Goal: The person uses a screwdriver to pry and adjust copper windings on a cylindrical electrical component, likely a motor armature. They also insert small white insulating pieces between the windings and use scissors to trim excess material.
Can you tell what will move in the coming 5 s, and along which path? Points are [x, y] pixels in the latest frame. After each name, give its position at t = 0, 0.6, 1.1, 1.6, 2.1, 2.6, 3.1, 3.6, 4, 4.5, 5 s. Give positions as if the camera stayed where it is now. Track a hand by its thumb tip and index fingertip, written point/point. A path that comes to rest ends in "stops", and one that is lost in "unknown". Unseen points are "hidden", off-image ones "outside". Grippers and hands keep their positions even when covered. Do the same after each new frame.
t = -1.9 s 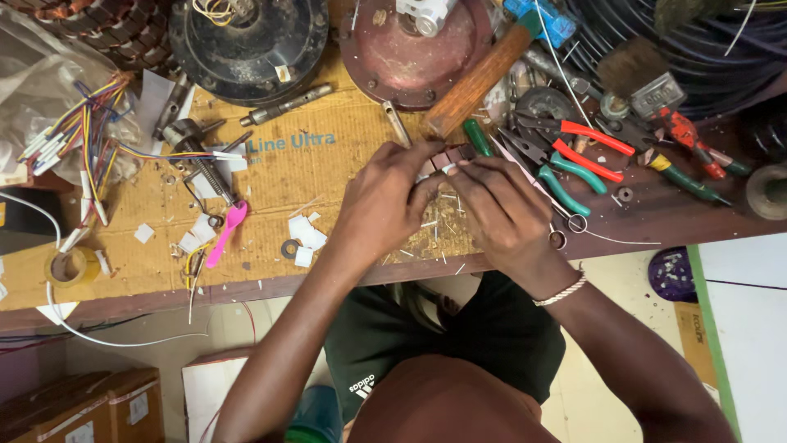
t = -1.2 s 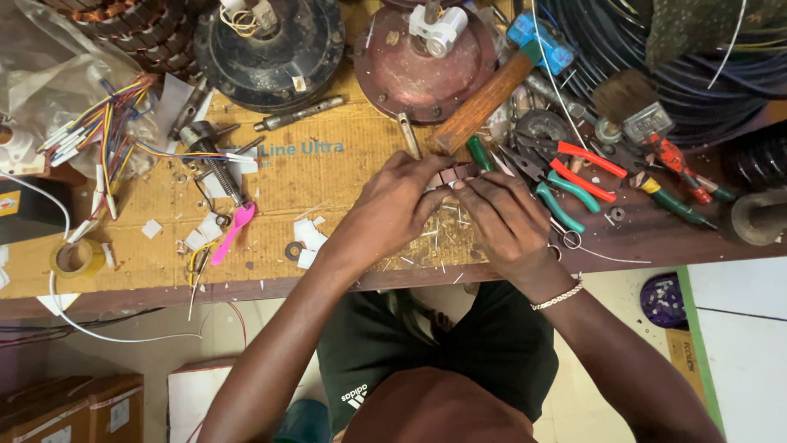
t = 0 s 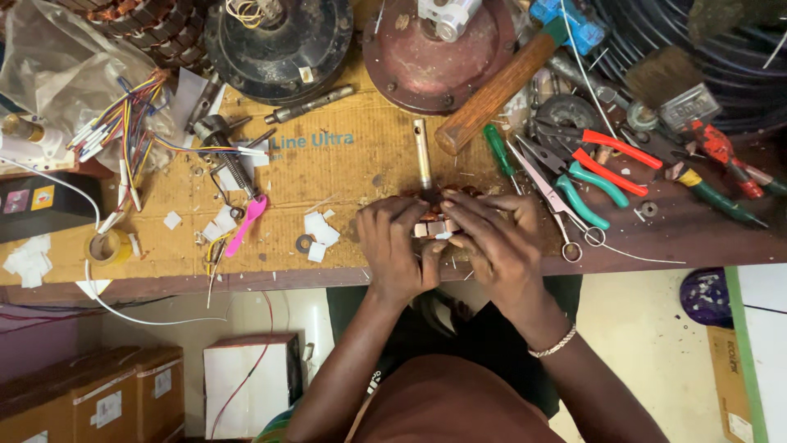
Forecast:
copper-wound motor stator with shaft: [438, 221] [434, 217] [443, 215] [441, 213] [454, 212] [451, 213] [446, 213] [446, 214] [444, 208] [447, 202] [451, 197]
green-handled screwdriver: [503, 160] [503, 160] [503, 160] [500, 170] [554, 233] [532, 253] [508, 243] [488, 242] [527, 216] [519, 218] [519, 222]
left hand: [442, 232]/[421, 201] [444, 235]/[424, 208] [456, 246]/[441, 213] [452, 238]/[435, 209] [468, 254]/[461, 218] [470, 252]/[456, 218] [474, 252]/[464, 217] [468, 250]/[461, 210] [458, 237]/[445, 193] [455, 223]/[447, 184] [458, 216]/[459, 178]
right hand: [449, 231]/[447, 200] [459, 236]/[448, 204] [525, 167]/[515, 150] [518, 192]/[514, 154] [534, 241]/[554, 221] [524, 261]/[545, 246] [504, 244]/[510, 229] [495, 242]/[499, 226] [517, 221]/[534, 196] [508, 223]/[524, 205] [503, 224]/[518, 210]

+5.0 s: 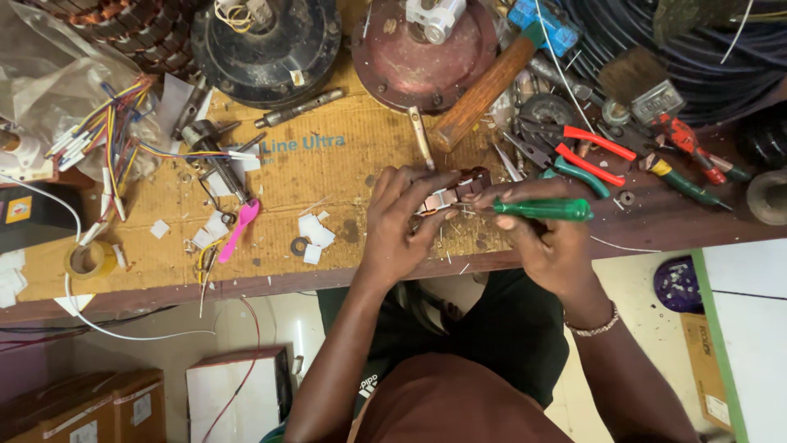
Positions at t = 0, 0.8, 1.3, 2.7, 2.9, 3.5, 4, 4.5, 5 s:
copper-wound motor stator with shaft: [445, 194] [444, 195] [439, 202] [408, 203] [409, 202] [409, 213] [409, 213] [405, 212] [400, 213]
green-handled screwdriver: [521, 209] [521, 203] [562, 172] [510, 262] [543, 195] [472, 257] [472, 253] [456, 256] [450, 258]
left hand: [452, 212]/[452, 175] [447, 217]/[448, 176] [441, 230]/[447, 188] [397, 224]/[402, 186] [391, 230]/[396, 200] [381, 241]/[401, 216] [408, 242]/[407, 209] [394, 243]/[410, 210] [387, 240]/[408, 212]
right hand: [497, 217]/[511, 203] [499, 211]/[514, 195] [554, 182]/[549, 166] [504, 270]/[507, 250] [526, 194]/[527, 183] [460, 263]/[460, 241] [459, 255]/[456, 235] [449, 261]/[443, 243] [444, 261]/[431, 241]

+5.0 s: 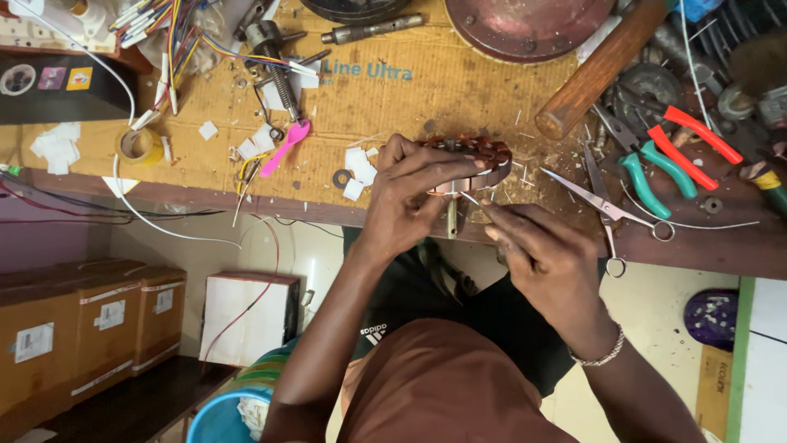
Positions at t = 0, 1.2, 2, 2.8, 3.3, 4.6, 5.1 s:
copper-wound motor stator with shaft: [462, 166] [474, 170] [479, 166] [470, 167] [474, 169] stops
green-handled screwdriver: [507, 226] [602, 220] [536, 230] [542, 208] [541, 209] [522, 231] [524, 240]
left hand: [440, 193]/[473, 166] [472, 200]/[483, 169] [473, 202]/[485, 162] [463, 203]/[468, 160] [474, 203]/[472, 174] stops
right hand: [498, 229]/[490, 204] [594, 211]/[593, 205] [518, 238]/[525, 216] [528, 211]/[526, 191] [531, 211]/[526, 195] [513, 229]/[514, 210] [507, 237]/[523, 221]

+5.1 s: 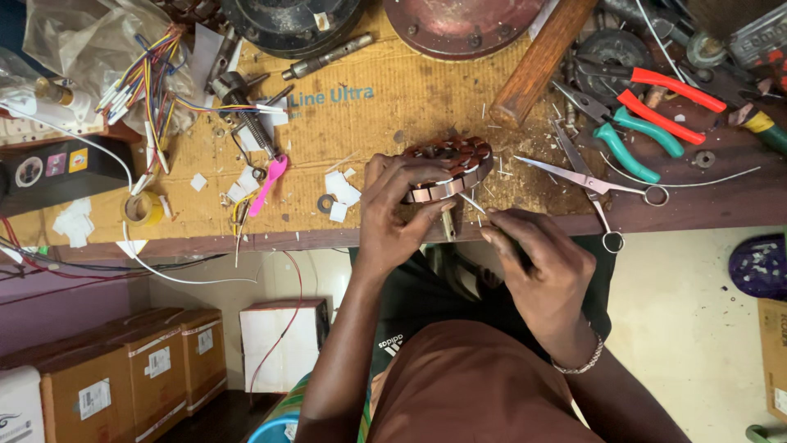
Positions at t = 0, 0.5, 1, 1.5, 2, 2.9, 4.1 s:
copper-wound motor stator with shaft: [446, 170] [443, 169] [446, 163] [460, 154] [437, 171] [389, 169] [400, 168]
green-handled screwdriver: [502, 230] [498, 231] [488, 227] [564, 234] [575, 240] [463, 239] [461, 221]
left hand: [455, 203]/[443, 173] [453, 200]/[440, 172] [453, 190]/[437, 170] [483, 196]/[465, 139] [395, 222]/[483, 137] [415, 221]/[351, 129] [432, 234]/[403, 120]
right hand: [486, 230]/[497, 211] [481, 225]/[493, 213] [477, 220]/[486, 208] [560, 226]/[554, 217] [577, 236]/[569, 227] [456, 246]/[452, 220] [453, 216]/[443, 194]

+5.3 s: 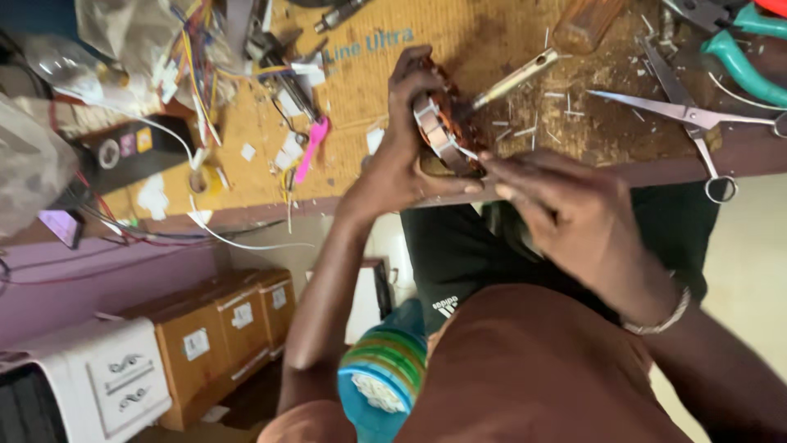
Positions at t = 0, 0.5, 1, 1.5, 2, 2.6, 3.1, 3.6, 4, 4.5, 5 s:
green-handled screwdriver: [512, 183] [487, 183] [480, 183] [548, 184] [543, 199] [494, 183] [470, 187] [474, 189] [552, 204] [521, 185] [512, 182]
left hand: [483, 191]/[438, 77] [470, 196]/[426, 78] [474, 196]/[415, 85] [479, 183]/[390, 99] [482, 172]/[388, 87] [462, 198]/[403, 85] [466, 194]/[410, 88] [467, 192]/[398, 104] [474, 182]/[394, 100] [482, 184]/[402, 89] [478, 188]/[403, 86]
right hand: [504, 188]/[485, 157] [488, 179]/[473, 156] [477, 183]/[469, 156] [546, 177]/[542, 155] [526, 203]/[526, 173] [484, 200]/[471, 165] [468, 195]/[456, 164] [480, 209]/[464, 163] [542, 208]/[536, 179] [506, 179]/[498, 156] [495, 178]/[487, 156]

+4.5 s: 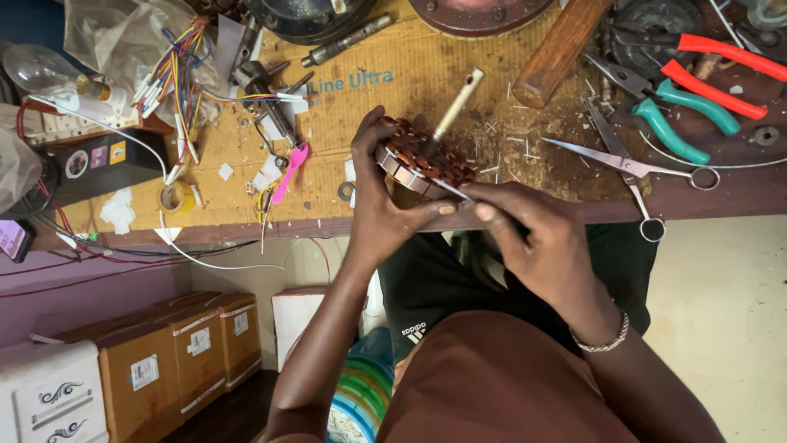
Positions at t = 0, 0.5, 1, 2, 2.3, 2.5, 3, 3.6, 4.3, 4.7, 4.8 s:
copper-wound motor stator with shaft: [424, 160] [422, 158] [423, 156] [424, 152] [425, 151] [434, 153] [468, 129] [470, 154] [464, 151] [471, 154] [470, 156]
green-handled screwdriver: [492, 212] [484, 209] [481, 208] [471, 203] [472, 202] [515, 225] [587, 190] [584, 189] [456, 88] [492, 76] [489, 74]
left hand: [457, 211]/[387, 123] [454, 214]/[388, 120] [453, 213]/[390, 120] [451, 212]/[400, 120] [449, 211]/[415, 112] [454, 209]/[431, 96] [476, 162]/[460, 118] [466, 193]/[467, 138] [478, 180]/[472, 151] [488, 188]/[471, 143] [488, 181]/[478, 151]
right hand: [478, 206]/[472, 186] [469, 205]/[462, 185] [469, 206]/[462, 185] [472, 220]/[463, 189] [468, 218]/[462, 199] [503, 226]/[499, 203] [597, 180]/[590, 173] [597, 176]/[589, 173] [454, 73]/[461, 89] [495, 56]/[484, 75] [497, 56]/[486, 71]

